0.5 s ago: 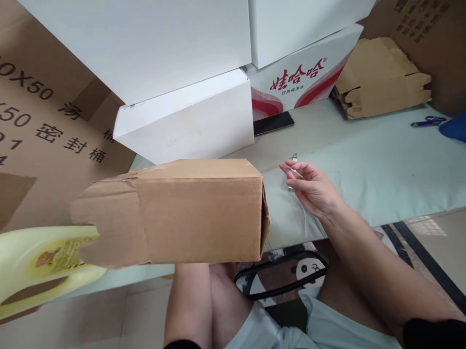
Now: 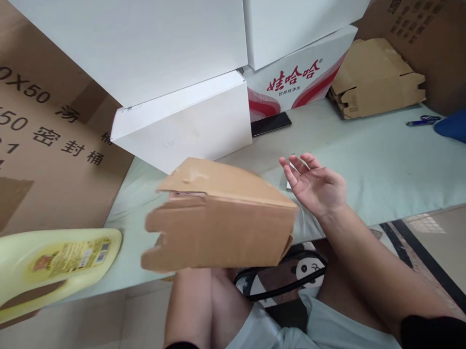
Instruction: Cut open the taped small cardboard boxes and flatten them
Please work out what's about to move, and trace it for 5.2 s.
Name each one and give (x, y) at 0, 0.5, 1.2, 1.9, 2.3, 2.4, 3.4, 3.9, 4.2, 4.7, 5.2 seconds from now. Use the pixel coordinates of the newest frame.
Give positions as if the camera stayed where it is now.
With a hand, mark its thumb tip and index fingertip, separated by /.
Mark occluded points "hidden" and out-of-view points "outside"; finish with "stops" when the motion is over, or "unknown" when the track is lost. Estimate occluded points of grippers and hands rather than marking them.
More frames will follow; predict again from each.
small brown cardboard box: hidden (261, 267) (304, 286) (294, 288) (304, 277) (304, 273) (327, 220) (306, 214) (307, 215) (310, 213) (297, 216)
right hand: (304, 172)/(298, 161) (321, 160)/(305, 164) (428, 211)/(365, 135) (383, 256)/(324, 161) (315, 214)/(298, 188) (293, 221)/(271, 211) (418, 179)/(378, 202) (357, 178)/(350, 197) (359, 176)/(350, 196) (368, 173)/(354, 195) (349, 190)/(338, 203)

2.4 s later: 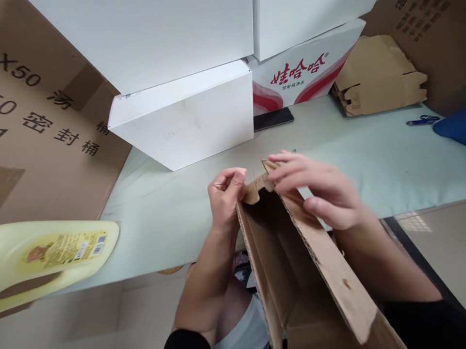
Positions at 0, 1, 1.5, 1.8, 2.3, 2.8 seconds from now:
small brown cardboard box: (309, 262) (333, 211) (311, 206) (312, 207) (314, 206) (302, 208)
left hand: (249, 169)/(246, 175) (214, 162)/(210, 165) (211, 159)/(213, 175) (198, 165)/(205, 179) (207, 180)/(196, 176) (300, 277)/(277, 222)
right hand: (299, 212)/(278, 201) (431, 168)/(385, 194) (365, 169)/(355, 190) (367, 168)/(355, 189) (377, 165)/(359, 187) (357, 181)/(342, 196)

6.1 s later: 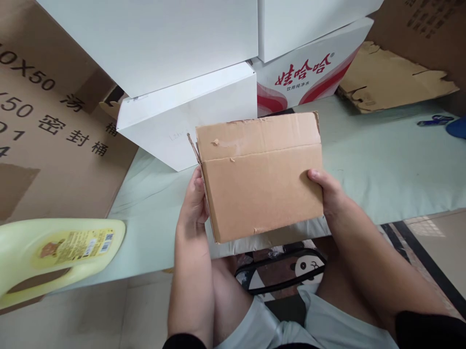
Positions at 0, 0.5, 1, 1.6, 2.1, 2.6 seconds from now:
small brown cardboard box: (261, 176) (256, 180) (256, 180) (263, 179) (258, 184) (237, 175)
right hand: (304, 170)/(294, 172) (302, 172)/(289, 154) (301, 172)/(287, 152) (301, 174)/(292, 152) (320, 208)/(319, 145) (328, 162)/(331, 153)

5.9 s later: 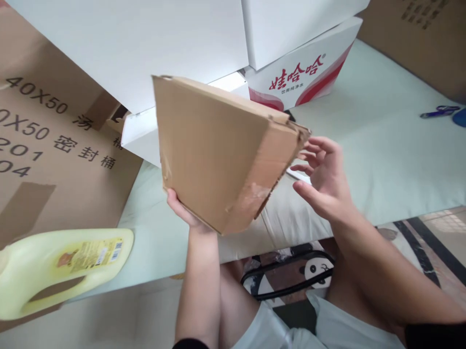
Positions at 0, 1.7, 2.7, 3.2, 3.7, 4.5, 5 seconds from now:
small brown cardboard box: hidden (255, 144) (373, 78) (465, 28) (360, 68) stops
small brown cardboard box with torn seam: (118, 118) (118, 118) (118, 118) (118, 118) (118, 118) (125, 145) (129, 160)
right hand: (287, 179)/(298, 145) (295, 172)/(283, 157) unknown

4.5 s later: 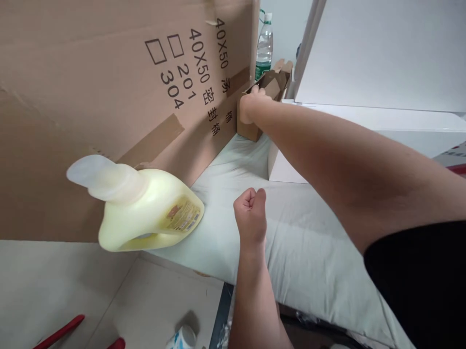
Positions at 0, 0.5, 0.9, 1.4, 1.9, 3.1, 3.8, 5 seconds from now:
white utility knife: (451, 249) (451, 249) (451, 249) (451, 249) (451, 249) hidden (416, 232) outside
small brown cardboard box with torn seam: (254, 119) (246, 132) (282, 205) (394, 258) (397, 239) (450, 277) (398, 263) (412, 262)
left hand: (262, 189)/(249, 210) (248, 191)/(233, 223) (240, 207)/(232, 233) (369, 210)/(357, 175) (385, 198)/(358, 174) (376, 234)/(358, 262) (394, 231)/(403, 222) (438, 253)/(422, 229)

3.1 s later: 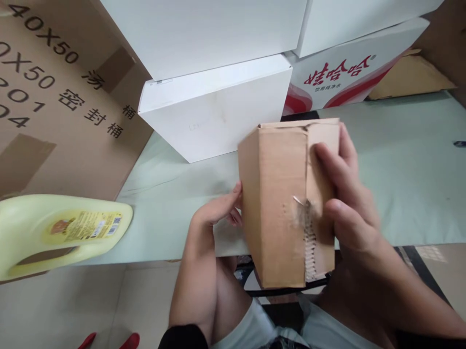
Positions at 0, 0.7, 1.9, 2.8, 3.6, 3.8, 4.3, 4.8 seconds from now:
white utility knife: hidden (304, 171) (323, 208) (397, 219) (327, 199) (342, 192) (302, 169) (298, 169)
small brown cardboard box with torn seam: (289, 202) (275, 202) (281, 198) (288, 198) (284, 195) (288, 194) (260, 186) (234, 178)
left hand: (250, 188)/(249, 213) (250, 182)/(261, 172) (274, 189)/(271, 173) (271, 188)/(268, 172) (273, 194)/(265, 164) (270, 192)/(266, 173) unknown
right hand: (313, 199)/(309, 149) (305, 175)/(304, 170) (297, 197)/(292, 194) (343, 198)/(338, 206) (299, 183)/(300, 182) (316, 175)/(321, 168) (307, 173)/(297, 163) (296, 198)/(286, 151)

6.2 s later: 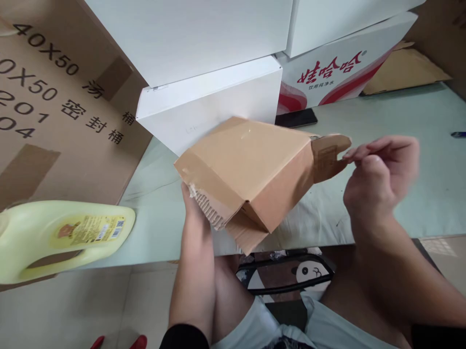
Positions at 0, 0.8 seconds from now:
small brown cardboard box with torn seam: (251, 179) (300, 112)
left hand: (199, 171)/(216, 174) (229, 188)/(225, 168)

